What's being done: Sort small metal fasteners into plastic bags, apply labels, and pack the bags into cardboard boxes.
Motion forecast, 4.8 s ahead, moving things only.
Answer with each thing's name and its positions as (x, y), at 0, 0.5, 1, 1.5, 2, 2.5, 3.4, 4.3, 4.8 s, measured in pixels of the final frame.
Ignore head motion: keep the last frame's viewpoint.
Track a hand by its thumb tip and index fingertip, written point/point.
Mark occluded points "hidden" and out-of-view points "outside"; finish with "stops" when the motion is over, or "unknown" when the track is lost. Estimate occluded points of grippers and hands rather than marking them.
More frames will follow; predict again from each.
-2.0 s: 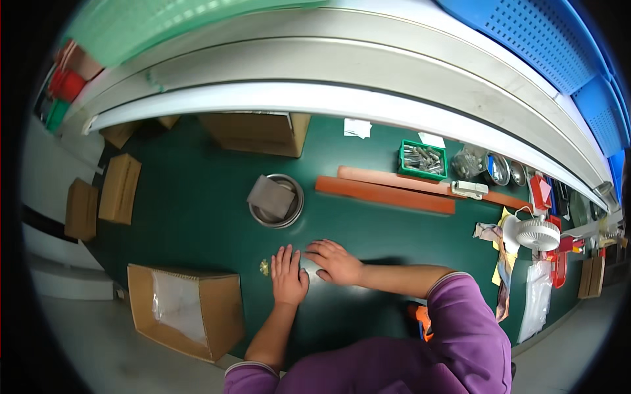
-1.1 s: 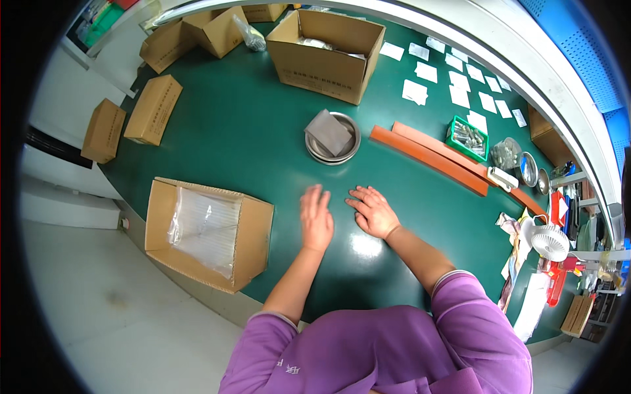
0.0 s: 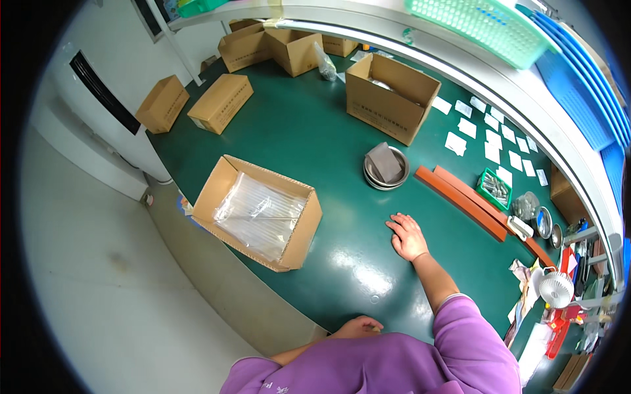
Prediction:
small yellow crumpled scrap: (376, 329) (324, 319) (333, 320) (343, 321) (355, 321) (395, 341) hidden (489, 316) (447, 345)
left hand: (378, 328)/(381, 326) (322, 319)/(317, 306) (353, 321)/(360, 315) (342, 302)/(343, 308) (354, 315)/(358, 319) (384, 340)/(391, 340) (390, 331)/(400, 299) (486, 312)/(486, 310) (440, 338)/(453, 334)
right hand: (396, 235)/(389, 222) (338, 311)/(335, 298) (358, 338)/(358, 327) (348, 316)/(350, 306) (352, 330)/(364, 320) (401, 347)/(405, 345) (485, 357)/(488, 353) (493, 321)/(497, 311) (451, 349)/(453, 343)

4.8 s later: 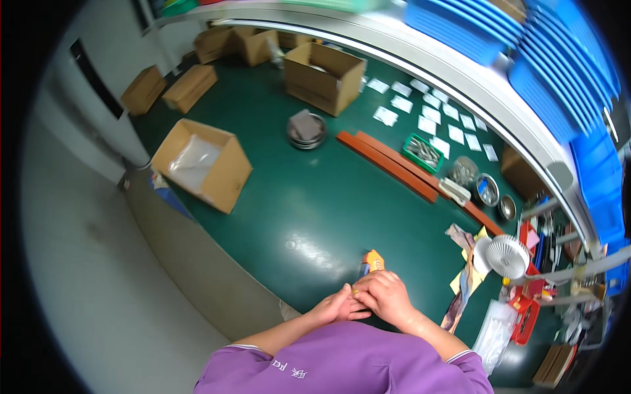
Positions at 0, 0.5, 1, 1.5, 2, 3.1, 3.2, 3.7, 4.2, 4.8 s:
open cardboard box of bagged metal rods: (215, 43) (215, 43) (215, 43) (215, 43) (215, 43) (212, 44) (211, 45) (196, 49) stops
left hand: (347, 284)/(369, 287) (204, 293)/(215, 291) (119, 250)/(131, 247) (110, 194)/(113, 191) (134, 134)/(137, 133) (159, 126)/(160, 125) stops
right hand: (357, 296)/(358, 288) (194, 299)/(193, 289) (124, 254)/(118, 250) (103, 194)/(101, 191) (124, 136)/(127, 121) (199, 47)/(202, 43) (201, 48)/(203, 47) (190, 61)/(190, 57) (191, 57)/(193, 57) (210, 52)/(212, 54)

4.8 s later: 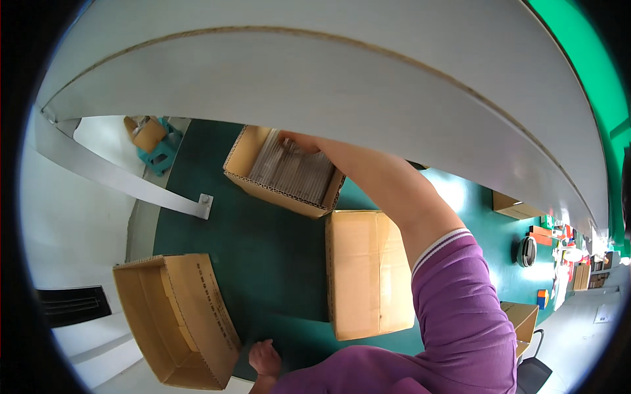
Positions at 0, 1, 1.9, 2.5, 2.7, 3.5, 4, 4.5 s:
left hand: (269, 345)/(270, 341) (266, 345)/(268, 341) (269, 331)/(267, 326) (334, 385)/(332, 373) outside (501, 374)/(498, 373) (518, 333)/(516, 331) (500, 325)/(502, 316)
right hand: (281, 133)/(286, 135) (300, 118)/(296, 117) (395, 374)/(388, 370) outside outside (517, 381)/(513, 382) (539, 342)/(539, 338) (556, 309)/(553, 310)

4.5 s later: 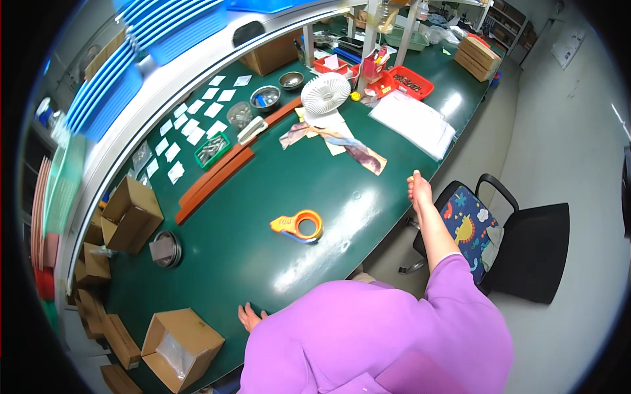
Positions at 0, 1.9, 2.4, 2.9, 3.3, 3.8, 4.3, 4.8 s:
left hand: (261, 311)/(248, 304) (192, 236)/(187, 235) (190, 231)/(191, 227) stops
right hand: (416, 172)/(410, 182) (232, 180)/(223, 178) (177, 177)/(177, 174) (183, 179)/(181, 175) (182, 181)/(181, 178) stops

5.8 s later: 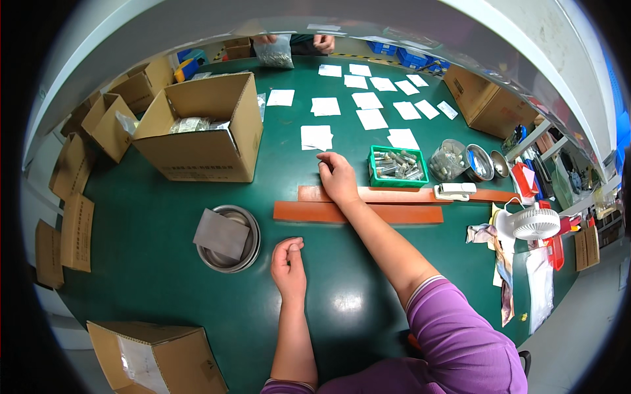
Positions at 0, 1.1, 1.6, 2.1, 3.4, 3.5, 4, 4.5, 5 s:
clear zip bag of metal fasteners: (274, 51) (343, 270) (335, 283) (297, 329) (286, 319) (283, 316) (329, 339) (331, 337) (336, 340)
white paper label: hidden (339, 280) (325, 276) (294, 305) (225, 323) stops
white paper label: hidden hidden hidden hidden (337, 315) (341, 311) (359, 345) (382, 341) (365, 352)
left hand: (294, 245)/(298, 241) (313, 272)/(342, 249) (303, 272)/(329, 260) (270, 314)/(268, 310) (301, 360)/(282, 337) (314, 354)/(301, 329) (348, 374)/(336, 350) (358, 360)/(353, 334) (340, 347)/(333, 335)
right hand: (323, 163)/(322, 156) (357, 250)/(342, 238) (340, 254)/(339, 252) (318, 293)/(315, 286) (349, 309)/(343, 305) (353, 309)/(347, 306) (369, 336)/(366, 336) (387, 335)/(384, 334) (362, 350)/(361, 345)

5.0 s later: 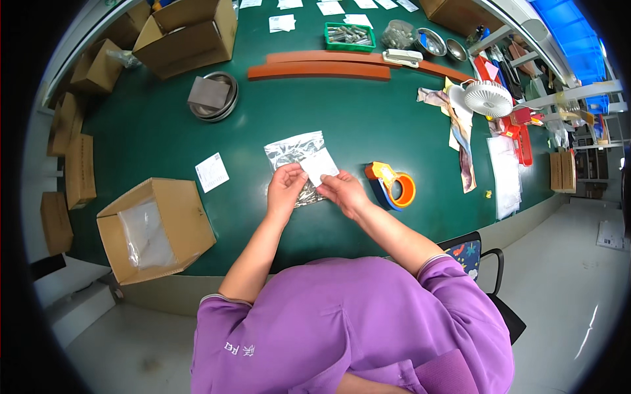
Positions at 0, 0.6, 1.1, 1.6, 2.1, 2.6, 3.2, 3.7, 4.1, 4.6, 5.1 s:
white paper label: (319, 166) (301, 172) (299, 170) stops
orange and blue tape dispenser: (391, 185) (391, 185) (391, 185) (391, 185) (391, 185) (389, 185) (391, 185) (371, 220) (364, 230) (383, 219) (381, 218)
strip of clear tape: hidden hidden hidden hidden hidden hidden hidden hidden hidden (283, 188) (245, 180)
left hand: (303, 175)/(297, 166) (296, 190)/(292, 175) (309, 205)/(305, 182) (293, 177)/(280, 159) (308, 194)/(305, 173) (308, 195)/(310, 174) (307, 198)/(309, 174) (345, 199)/(349, 198) (333, 203)/(332, 203) (230, 170)/(232, 171) (223, 167)/(221, 167)
right hand: (321, 177)/(321, 175) (315, 173)/(320, 175) (316, 181)/(312, 172) (313, 173)/(317, 161) (332, 194)/(337, 191) (379, 210)/(393, 194) (391, 209)/(401, 199) (383, 252)/(394, 229) (388, 268)/(368, 241) (404, 257)/(398, 230) (407, 253)/(403, 228)

